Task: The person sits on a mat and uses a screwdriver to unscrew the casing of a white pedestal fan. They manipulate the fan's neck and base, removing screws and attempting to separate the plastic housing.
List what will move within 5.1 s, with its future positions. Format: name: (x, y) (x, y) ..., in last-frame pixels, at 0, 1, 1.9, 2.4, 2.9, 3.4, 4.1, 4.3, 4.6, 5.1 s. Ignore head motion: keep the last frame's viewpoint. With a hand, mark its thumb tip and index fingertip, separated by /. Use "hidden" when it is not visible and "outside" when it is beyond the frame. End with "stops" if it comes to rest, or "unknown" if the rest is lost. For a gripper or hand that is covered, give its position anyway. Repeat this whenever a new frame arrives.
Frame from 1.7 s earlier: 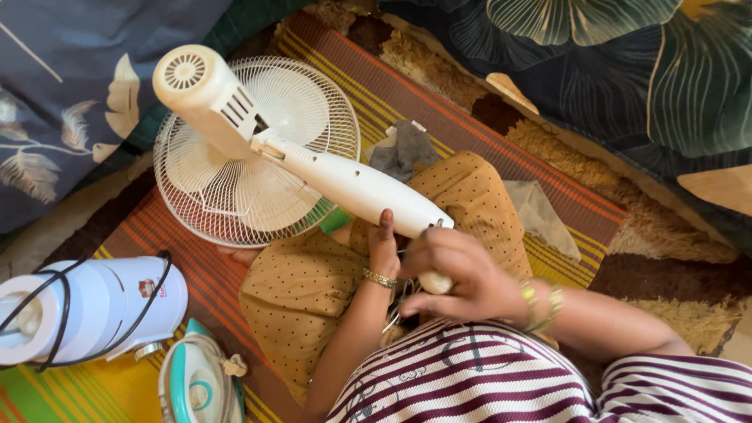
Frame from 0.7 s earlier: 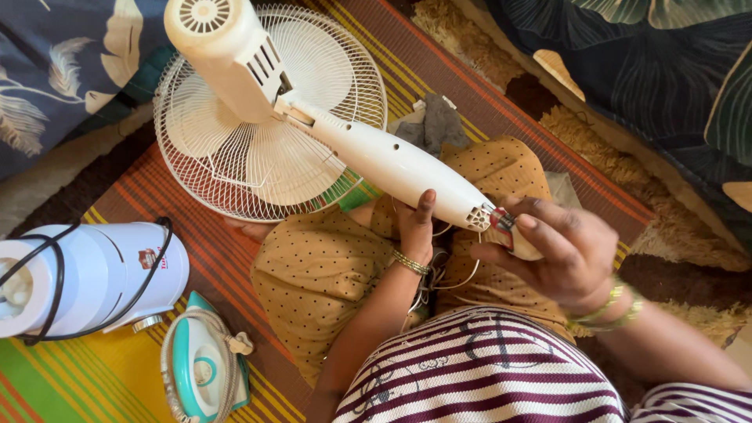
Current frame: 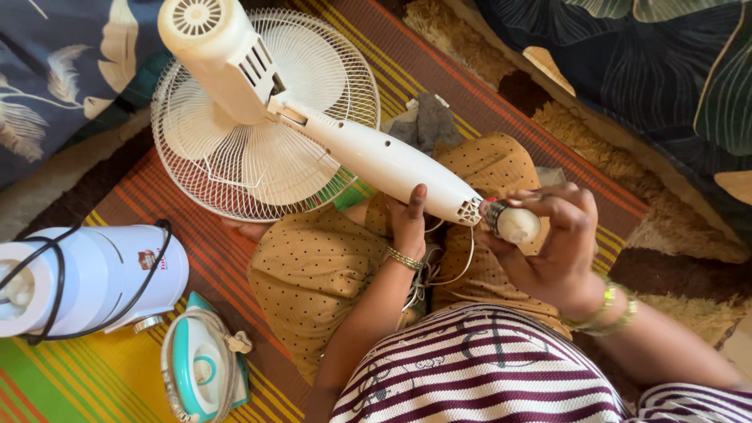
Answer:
white pedestal fan: (290, 115) (289, 118) (289, 111) (286, 118) (296, 145) (306, 155) (286, 157) (285, 155) (298, 163) (292, 158)
screwdriver with stars-and-stripes handle: (501, 217) (604, 194) (622, 193) (639, 195) (725, 231) outside (519, 263) (511, 252) (494, 247) (491, 239)
left hand: (422, 189)/(400, 170) (422, 190)/(406, 171) (399, 204)/(409, 194) (393, 211)/(404, 200) (398, 221)/(411, 201) (403, 222)/(402, 201) (389, 236)/(385, 213) (390, 237)/(384, 212) (398, 235)/(393, 211) (374, 206)/(379, 190)
right hand: (480, 233)/(529, 200) (594, 224)/(684, 165) (650, 231)/(705, 169) (715, 237)/(750, 174) outside outside (451, 281)/(465, 270) (454, 266)/(460, 263) (448, 261)/(449, 257) (451, 251)/(453, 242)

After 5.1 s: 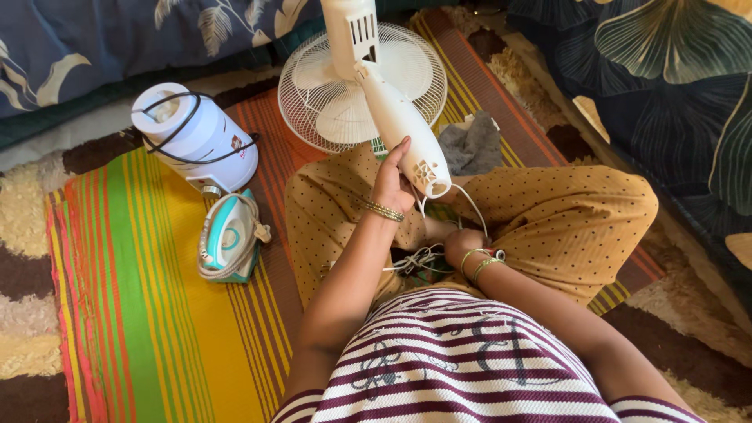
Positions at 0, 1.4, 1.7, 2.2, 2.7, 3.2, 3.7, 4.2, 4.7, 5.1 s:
white pedestal fan: (367, 78) (392, 57) stops
screwdriver with stars-and-stripes handle: (493, 253) (548, 232) (500, 152) (456, 138) (484, 98) (480, 102) (477, 104) (478, 105) (466, 97) (419, 116)
left hand: (405, 139)/(414, 139) (497, 126)/(494, 126) (464, 127)/(464, 136) (424, 105)/(431, 100) (400, 100)/(404, 96) (398, 101)/(397, 99) (400, 101)/(401, 98) (399, 103)/(400, 99) (393, 103)/(395, 100) (360, 108)/(366, 107)
right hand: (454, 248)/(460, 244) (548, 214)/(542, 221) (498, 139)/(491, 147) (473, 130)/(460, 138) (573, 60)/(548, 64) (557, 77)/(536, 82) (555, 77)/(533, 83) (560, 72)/(537, 85) (542, 64)/(516, 80) (438, 113)/(435, 105)

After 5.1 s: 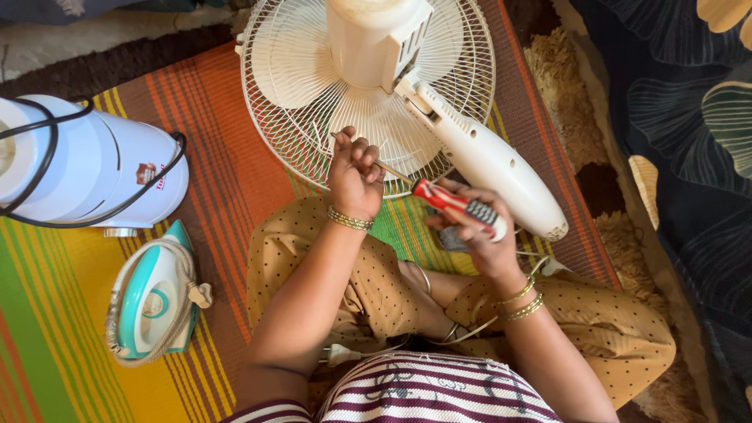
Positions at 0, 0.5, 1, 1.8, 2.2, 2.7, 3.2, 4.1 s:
screwdriver with stars-and-stripes handle: (431, 194) (412, 200) (429, 197) (401, 232) (404, 230) (412, 242) (425, 222) (384, 197)
left hand: (341, 135)/(352, 133) (348, 145)/(360, 154) (352, 131)/(377, 133) (344, 134)/(352, 157) (352, 142)/(356, 166) (392, 153)/(395, 173) (351, 144)/(363, 159) (341, 147)/(364, 142)
right hand: (467, 232)/(461, 194) (418, 234)/(427, 207) (434, 236)/(451, 207) (394, 281)/(405, 249) (396, 278)/(408, 248) (387, 297)/(403, 266) (438, 271)/(462, 222) (430, 252)/(428, 230)

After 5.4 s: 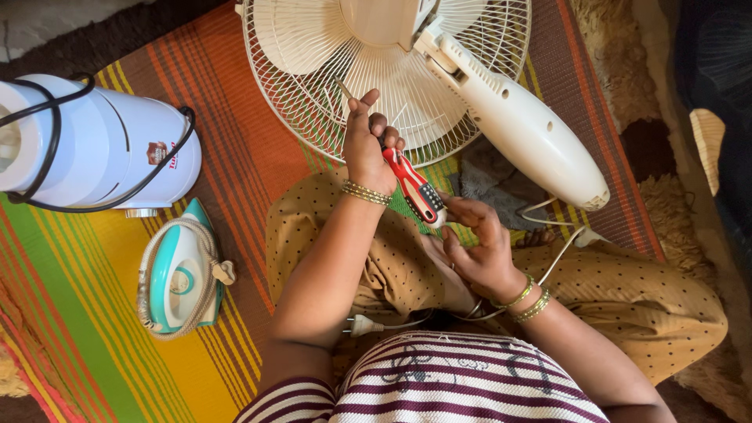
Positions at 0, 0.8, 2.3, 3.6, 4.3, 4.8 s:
white pedestal fan: (437, 51) (437, 51) (478, 27) (469, 20) (461, 17) (458, 19)
screwdriver with stars-and-stripes handle: (398, 165) (410, 156) (683, 314) (648, 274) (629, 264) (628, 250)
left hand: (353, 101)/(378, 95) (364, 97)/(391, 98) (549, 194)/(581, 156) (536, 191)/(557, 163) (533, 186)/(549, 159) (531, 185)/(551, 154)
right hand: (444, 230)/(458, 204) (442, 216)/(452, 184) (665, 340)/(710, 339) (651, 288)/(674, 306) (624, 301)/(647, 275) (638, 265)/(659, 275)

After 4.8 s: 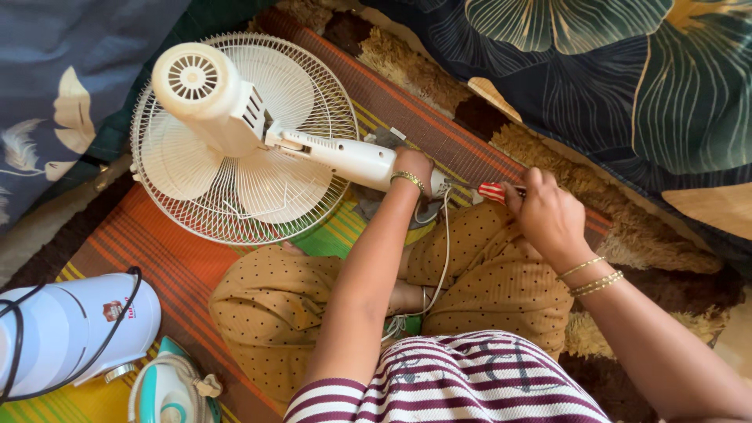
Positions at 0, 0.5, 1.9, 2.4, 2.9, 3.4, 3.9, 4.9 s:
screwdriver with stars-and-stripes handle: (491, 190) (490, 199) (518, 185) (538, 198) (485, 272) (467, 243) (466, 244) (490, 253)
left hand: (425, 199)/(422, 172) (426, 200)/(422, 175) (400, 157)/(410, 148) (383, 179)/(403, 163) (392, 189)/(431, 174) (392, 197)/(429, 184) (390, 194)/(421, 179) (383, 195)/(417, 182)
right hand: (502, 194)/(526, 191) (525, 233)/(509, 207) (508, 194)/(536, 182) (521, 197)/(568, 185) (456, 293)/(486, 257) (462, 265)/(465, 228) (492, 264)/(476, 237) (489, 278)/(496, 266)

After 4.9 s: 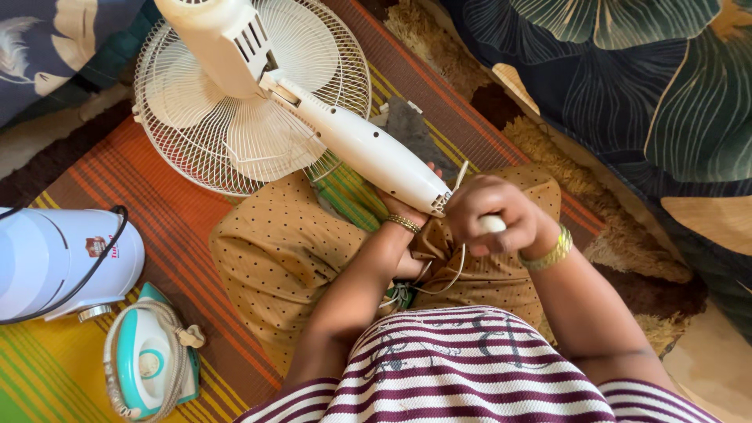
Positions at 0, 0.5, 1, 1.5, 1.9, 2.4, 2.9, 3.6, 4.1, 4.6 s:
screwdriver with stars-and-stripes handle: (482, 221) (465, 212) (488, 221) (462, 222) (464, 220) (487, 219) (456, 240) (454, 242) (483, 220) (455, 254)
right hand: (478, 245)/(487, 235) (489, 235)/(485, 238) (487, 250)/(494, 252) (457, 240)/(459, 243) (466, 247)/(463, 243) (483, 234)/(487, 236) (479, 277)/(463, 267) (449, 269)/(446, 237) (464, 240)/(476, 211) (475, 275)/(443, 242)

